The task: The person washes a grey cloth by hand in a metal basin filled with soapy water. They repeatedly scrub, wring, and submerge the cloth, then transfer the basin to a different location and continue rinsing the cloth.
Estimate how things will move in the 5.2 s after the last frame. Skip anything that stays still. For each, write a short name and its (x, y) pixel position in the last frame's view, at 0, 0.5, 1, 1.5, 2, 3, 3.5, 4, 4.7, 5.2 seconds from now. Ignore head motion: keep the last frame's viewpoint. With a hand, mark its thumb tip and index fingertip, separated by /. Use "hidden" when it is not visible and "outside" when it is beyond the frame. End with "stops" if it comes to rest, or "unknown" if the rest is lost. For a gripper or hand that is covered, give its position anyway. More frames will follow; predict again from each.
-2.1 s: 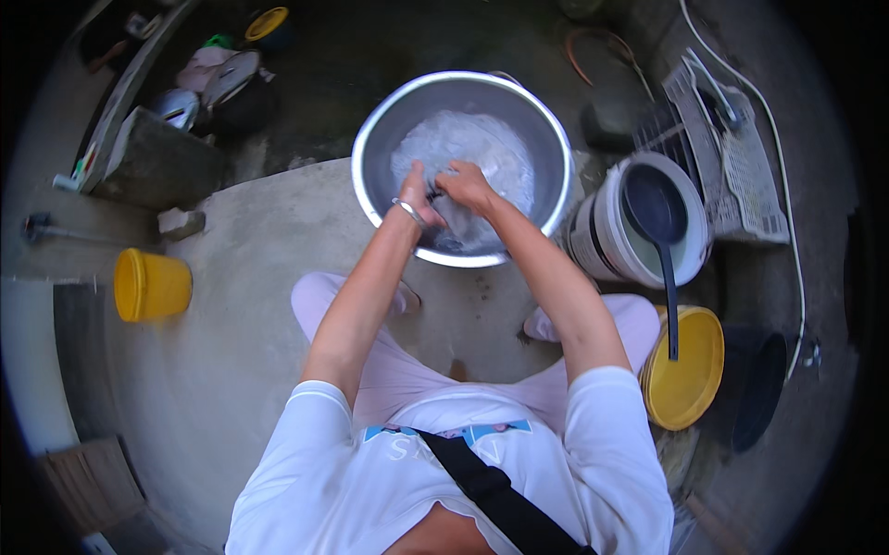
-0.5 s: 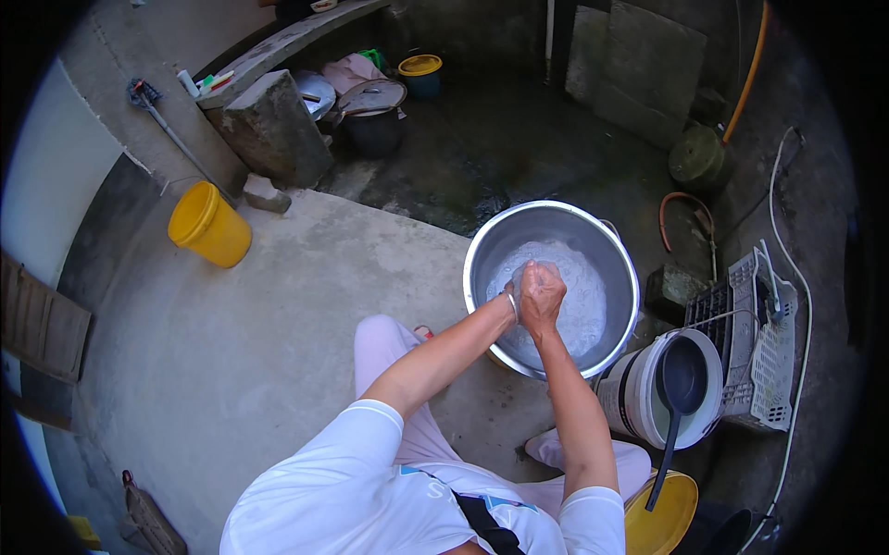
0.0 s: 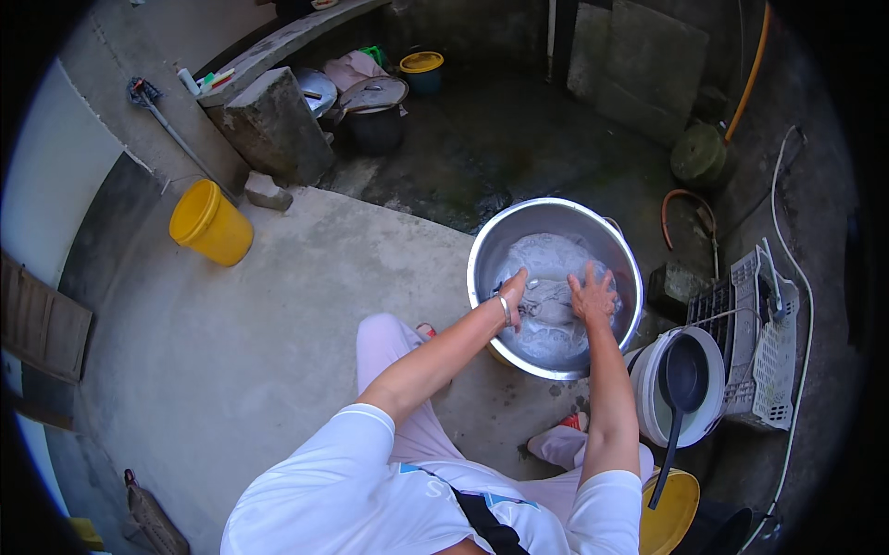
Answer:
grey cloth: (549, 301) (532, 284) (551, 287) (527, 288) (542, 290) (526, 283) (545, 296) (534, 286) (542, 289) (541, 304)
left hand: (525, 267)/(523, 283) (533, 264)/(553, 277) (541, 275)/(546, 283) (516, 263)/(536, 283) (546, 266)/(553, 273) (539, 262)/(558, 274) (520, 269)/(525, 284) (533, 266)/(552, 284) (543, 300)/(535, 267) (554, 282)/(557, 277)
right hand: (573, 279)/(591, 273) (522, 285)/(525, 288) (566, 268)/(578, 264) (518, 291)/(524, 287) (555, 253)/(553, 261) (533, 269)/(533, 275) (562, 280)/(582, 269) (525, 291)/(529, 298) (548, 269)/(553, 273) (559, 265)/(540, 270)

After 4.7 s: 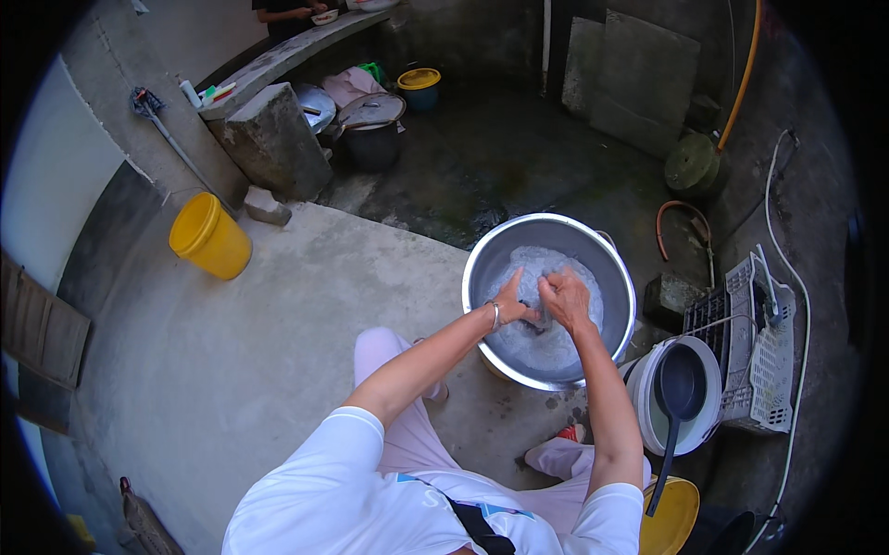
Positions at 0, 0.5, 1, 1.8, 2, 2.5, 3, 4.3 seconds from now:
grey cloth: (536, 302) (535, 317) (546, 301) (524, 297) (522, 300) (538, 310) (521, 313) (518, 302)
left hand: (537, 313)/(528, 281) (547, 295)/(550, 290) (513, 276)/(506, 271) (521, 282)/(536, 306) (523, 267)/(543, 283) (542, 284)/(551, 294) (523, 282)/(528, 301) (515, 275)/(530, 294)
right hand: (541, 282)/(546, 287) (552, 279)/(534, 284) (591, 282)/(608, 279) (518, 299)/(521, 297) (506, 307)/(515, 295) (553, 265)/(550, 276) (527, 299)/(534, 293) (518, 298)/(520, 293)

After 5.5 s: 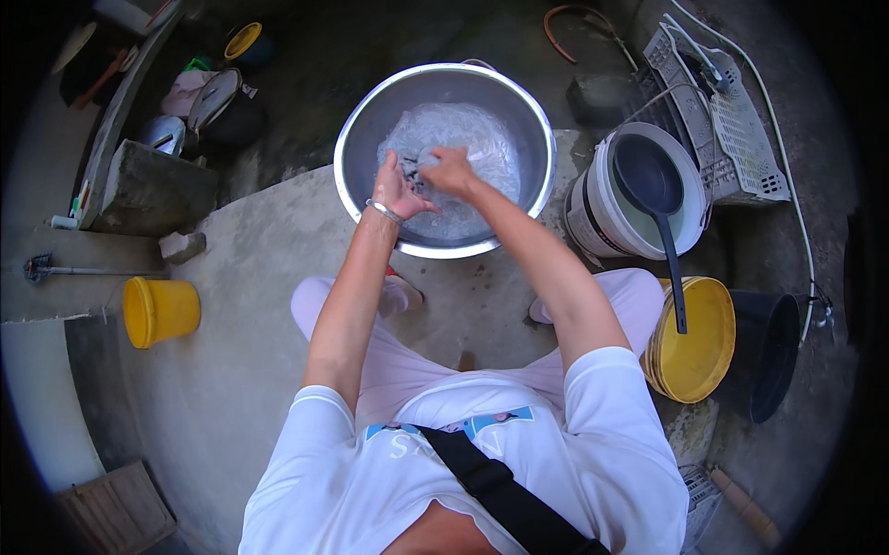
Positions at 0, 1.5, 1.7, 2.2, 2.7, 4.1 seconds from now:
grey cloth: (417, 175) (388, 191) (419, 166) (429, 162) (399, 186) (440, 175)
left hand: (390, 150)/(405, 168) (387, 160)/(402, 164) (394, 150)/(406, 152) (399, 159)/(420, 162) (390, 153)/(415, 165) (409, 162)/(409, 164)
right hand: (423, 167)/(428, 155) (373, 210)/(378, 198) (370, 175)/(377, 173) (447, 129)/(460, 118) (381, 197)/(386, 186) (455, 137)/(455, 143)

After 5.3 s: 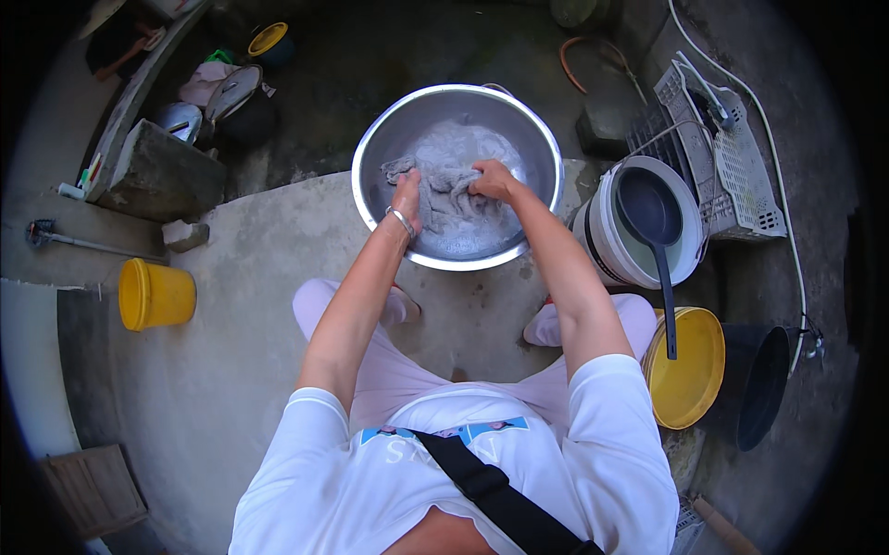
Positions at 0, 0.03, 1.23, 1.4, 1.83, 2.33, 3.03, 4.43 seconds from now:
grey cloth: (444, 191) (442, 192) (466, 184) (460, 199) (422, 192) (456, 185) (434, 191) (428, 177)
left hand: (414, 168)/(406, 174) (412, 170)/(401, 175) (431, 162)/(450, 169) (419, 169)/(433, 190) (410, 162)/(441, 168) (445, 163)/(459, 168) (424, 168)/(450, 177) (433, 169)/(445, 170)
right hand: (470, 187)/(469, 163) (465, 186)/(466, 163) (475, 147)/(492, 140) (469, 176)/(485, 157) (400, 203)/(412, 201) (455, 142)/(459, 146) (416, 206)/(421, 196) (409, 174)/(416, 177)

